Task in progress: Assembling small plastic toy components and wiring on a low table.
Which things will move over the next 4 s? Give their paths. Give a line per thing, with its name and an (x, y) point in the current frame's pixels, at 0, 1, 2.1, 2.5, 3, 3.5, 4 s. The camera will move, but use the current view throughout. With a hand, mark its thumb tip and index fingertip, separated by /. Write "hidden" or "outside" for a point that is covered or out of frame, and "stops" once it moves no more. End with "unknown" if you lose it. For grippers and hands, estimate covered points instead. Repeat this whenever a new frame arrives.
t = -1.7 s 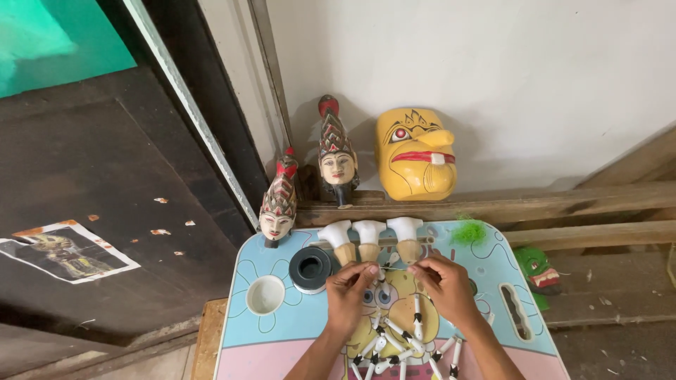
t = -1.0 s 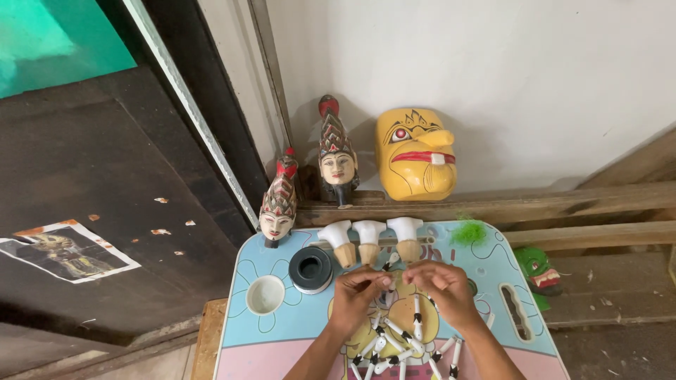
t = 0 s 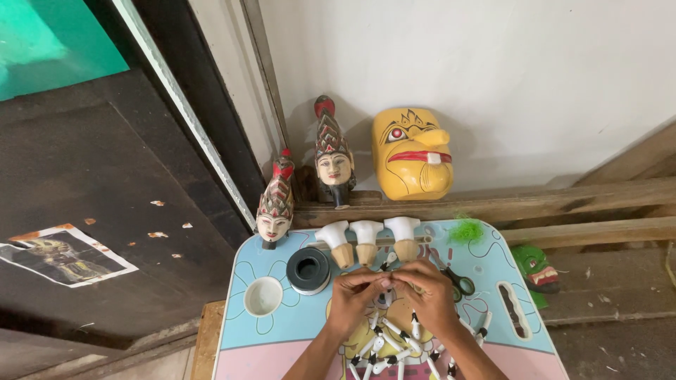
white jointed puppet arm with black band: (388, 297) (388, 290) (389, 286) (390, 281) (389, 281) (386, 294) (386, 296)
left hand: (388, 283)/(391, 275) (384, 279)/(387, 273) (379, 275)/(383, 271) (379, 275)/(381, 272) (377, 273)/(380, 271) (387, 281)/(391, 278) (387, 281)/(391, 279)

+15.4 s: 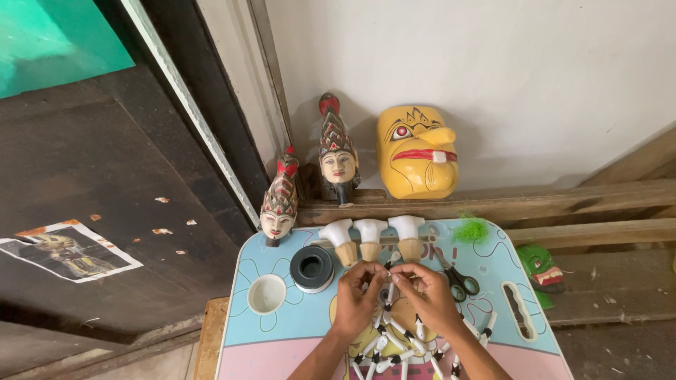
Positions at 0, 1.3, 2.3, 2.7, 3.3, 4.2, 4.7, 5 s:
white jointed puppet arm with black band: (389, 304) (392, 302) (392, 301) (392, 301) (393, 302) (395, 290) (401, 292) (408, 299)
thin pale string: (388, 273) (388, 274) (388, 275) (387, 274) (390, 274) (397, 268) (403, 274) (407, 273)
left hand: (385, 276)/(386, 275) (388, 278)/(389, 281) (383, 277)/(385, 278) (385, 278)/(387, 280) (386, 277)/(387, 278) (391, 279)/(392, 274) (389, 292)/(399, 284) (399, 290)/(401, 284)
right hand: (394, 283)/(388, 274) (394, 284)/(388, 276) (395, 282)/(391, 279) (392, 282)/(388, 277) (394, 283)/(390, 279) (406, 268)/(399, 266) (411, 266)/(406, 263) (410, 267)/(407, 265)

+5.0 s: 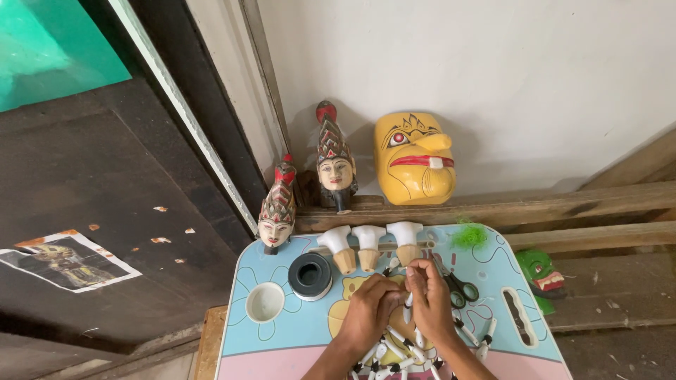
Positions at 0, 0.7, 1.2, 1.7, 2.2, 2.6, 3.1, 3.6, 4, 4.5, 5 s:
white jointed puppet arm with black band: (408, 306) (418, 290) (426, 289) (423, 292) (420, 294) (418, 297) stops
thin pale string: (406, 280) (401, 274) (397, 274) (381, 278) (384, 280) stops
left hand: (398, 297)/(400, 291) (379, 285)/(382, 286) (371, 282)/(373, 283) (369, 278)/(371, 282) (373, 280)/(374, 283) (380, 289)/(386, 285) (393, 291)/(390, 279) (386, 284)/(387, 281) stops
right hand: (409, 273)/(407, 271) (418, 268)/(415, 262) (428, 264)/(418, 265) (393, 287)/(389, 284) (396, 289)/(391, 285) (385, 294)/(385, 281) (394, 286)/(393, 283) (394, 285)/(392, 283) (393, 286)/(391, 278) stops

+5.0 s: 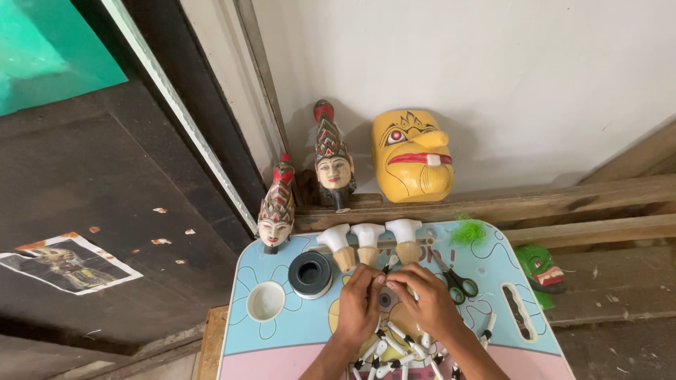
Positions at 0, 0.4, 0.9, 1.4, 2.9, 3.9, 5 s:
white jointed puppet arm with black band: (388, 267) (388, 267) (388, 267) (388, 267) (393, 267) (374, 265) (374, 266)
thin pale string: (386, 278) (384, 275) (386, 275) (398, 273) (392, 278) stops
right hand: (389, 287)/(388, 279) (388, 286)/(389, 273) (393, 284)/(392, 277) (399, 277)/(399, 273) (392, 284)/(393, 277) (395, 283)/(396, 274) (390, 288)/(391, 281)

